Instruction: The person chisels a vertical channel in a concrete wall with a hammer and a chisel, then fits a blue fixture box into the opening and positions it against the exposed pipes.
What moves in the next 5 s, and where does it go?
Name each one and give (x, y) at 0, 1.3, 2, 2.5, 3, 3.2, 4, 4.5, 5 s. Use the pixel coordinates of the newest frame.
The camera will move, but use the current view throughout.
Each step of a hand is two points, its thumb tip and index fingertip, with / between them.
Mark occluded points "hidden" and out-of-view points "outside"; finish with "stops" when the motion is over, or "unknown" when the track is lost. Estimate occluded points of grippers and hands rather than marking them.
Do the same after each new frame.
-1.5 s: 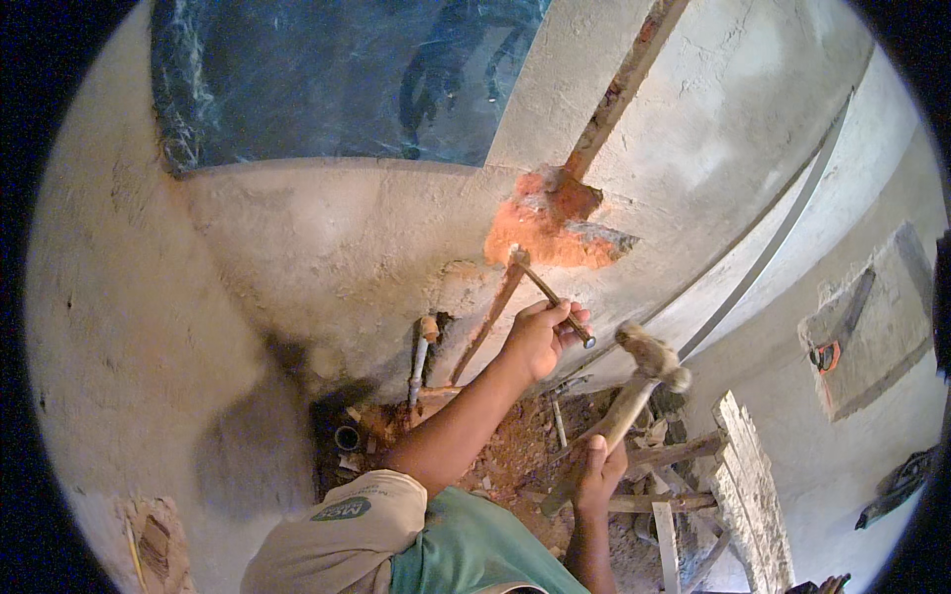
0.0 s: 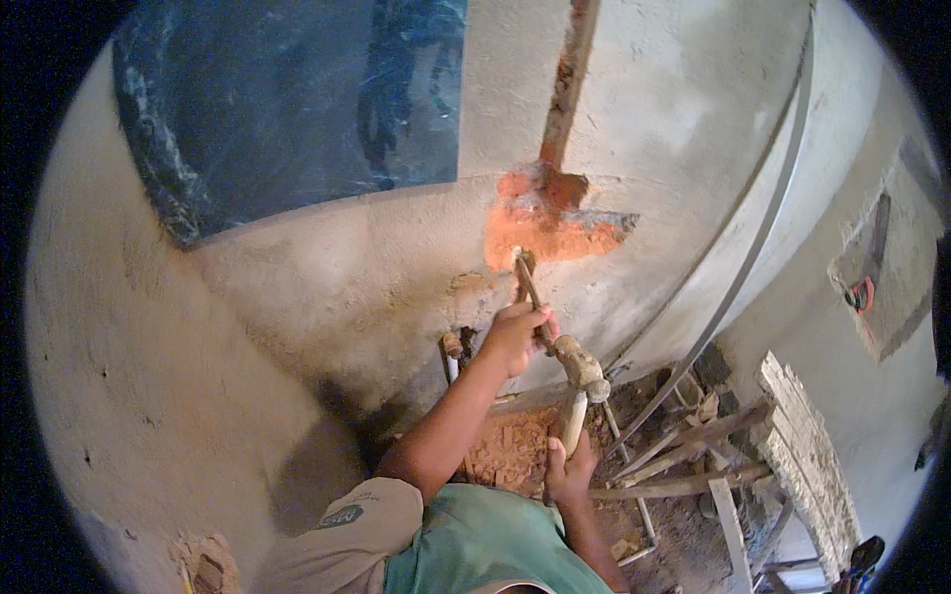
wooden-handled ball-peen hammer: (574, 416) (588, 417) (609, 396) (614, 397) (614, 404) (651, 418) (687, 465) (602, 442) (589, 427)
left hand: (546, 306)/(550, 312) (541, 307)/(548, 310) (567, 292)/(567, 296) (564, 291)/(566, 295) (562, 288)/(566, 294) (566, 307)/(570, 314) (553, 279)/(563, 285) (545, 309)/(552, 319) (543, 294)/(547, 299)
right hand: (552, 435)/(565, 438) (561, 438)/(572, 434) (600, 425)/(595, 425) (599, 419)/(600, 413) (596, 430)/(595, 421) (626, 447)/(619, 435) (621, 461)/(616, 434) (571, 466)/(584, 447) (563, 442)/(574, 433)

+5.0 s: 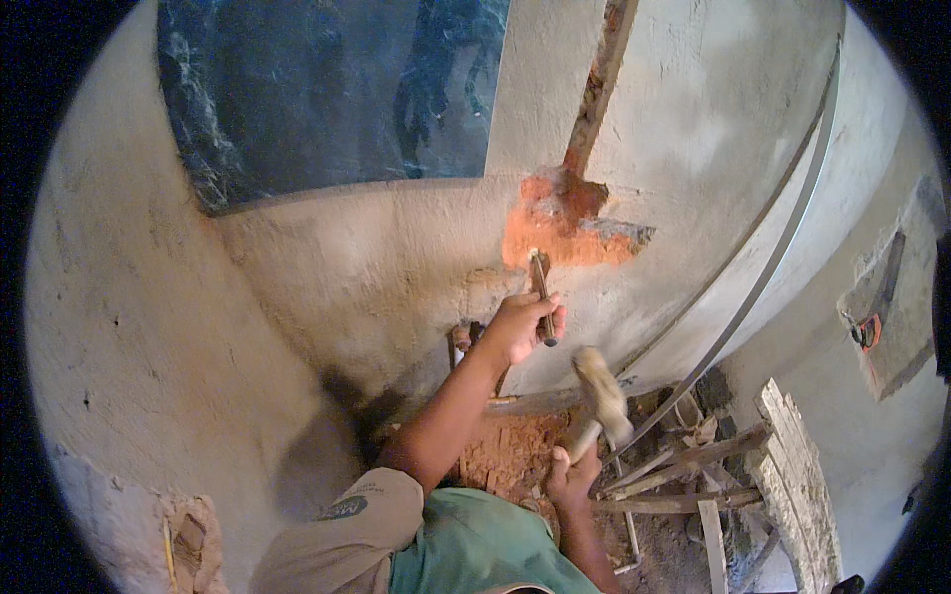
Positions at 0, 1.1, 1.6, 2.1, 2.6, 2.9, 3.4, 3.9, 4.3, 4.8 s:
steel chisel: (544, 297) (535, 320) (531, 294) (555, 284) (557, 263) (554, 271) (554, 275) (552, 276) (518, 327) (525, 325)
wooden-handled ball-peen hammer: (587, 434) (676, 484) (586, 407) (716, 400) (652, 361) (770, 414) (672, 411) (608, 392) (642, 409) (653, 452)
left hand: (556, 300)/(560, 305) (541, 317)/(548, 325) (532, 283)/(540, 292) (561, 276)/(569, 278) (565, 251)/(568, 249) (562, 259)/(565, 257) (560, 265)/(564, 264) (554, 268)/(562, 271) (525, 335)/(527, 338) (538, 328)/(537, 331)
right hand: (560, 445)/(572, 438) (628, 501)/(630, 473) (568, 440)/(572, 439) (700, 426)/(678, 416) (644, 380)/(633, 398) (736, 412)/(703, 391) (631, 408)/(626, 409) (583, 414)/(593, 404) (618, 437)/(614, 439) (615, 476)/(611, 459)

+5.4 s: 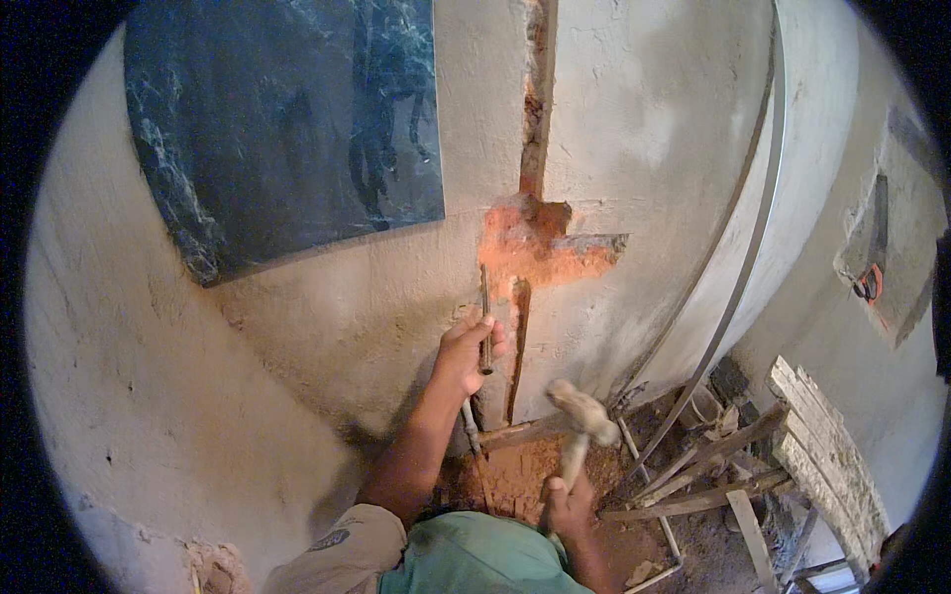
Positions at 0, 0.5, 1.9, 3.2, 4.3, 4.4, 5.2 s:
steel chisel: (486, 316) (530, 326) (541, 296) (527, 299) (500, 287) (499, 292) (516, 300)
wooden-handled ball-peen hammer: (574, 457) (651, 430) (727, 410) (629, 392) (628, 394) (642, 393) (606, 391)
left hand: (490, 318)/(494, 321) (546, 326)/(547, 327) (540, 286)/(546, 285) (521, 290)/(530, 292) (510, 299)/(517, 301) (511, 301)/(518, 303) (515, 297)/(528, 302)
right hand: (555, 475)/(560, 471) (628, 458)/(618, 445) (644, 415)/(639, 402) (605, 435)/(604, 422) (601, 427)/(603, 410) (612, 427)/(611, 407) (594, 428)/(594, 417)

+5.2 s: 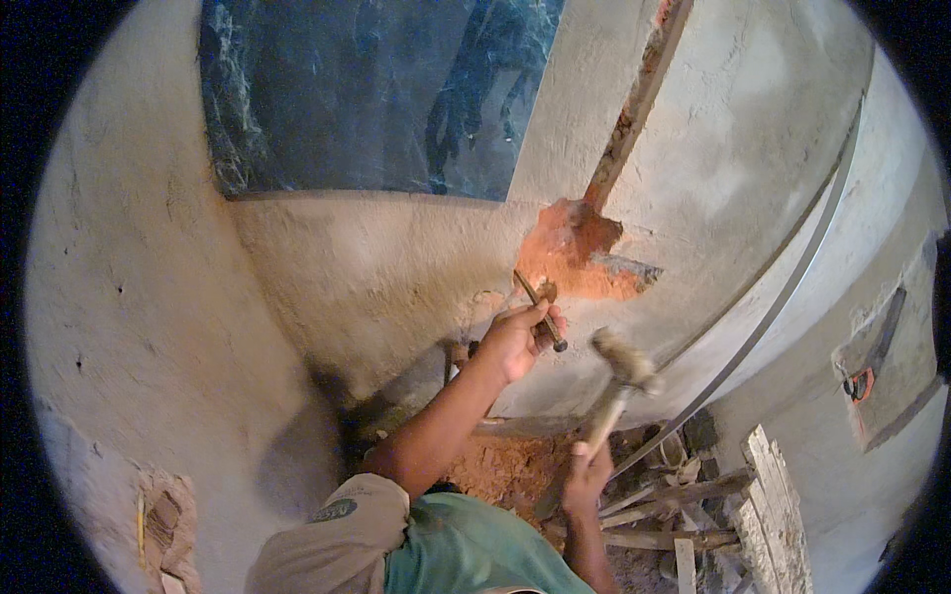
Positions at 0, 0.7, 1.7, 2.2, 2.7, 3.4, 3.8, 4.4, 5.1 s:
steel chisel: (539, 307) (547, 304) (547, 300) (559, 303) (544, 292) (539, 290) (555, 320) (543, 295) (568, 272)
wooden-handled ball-peen hammer: (603, 419) (610, 455) (641, 411) (641, 413) (580, 407) (697, 492) (628, 421) (656, 409) (702, 386)
left hand: (540, 304)/(550, 312) (541, 297)/(549, 303) (558, 292)/(561, 294) (568, 300)/(570, 302) (557, 289)/(562, 290) (545, 281)/(553, 286) (564, 319)/(567, 321) (553, 288)/(559, 287) (580, 266)/(588, 269)
right hand: (584, 451)/(583, 440) (553, 445)/(559, 430) (626, 437)/(615, 428) (623, 434)/(613, 430) (577, 432)/(582, 422) (625, 449)/(614, 429) (603, 445)/(602, 436) (626, 434)/(620, 421) (688, 408)/(675, 414)

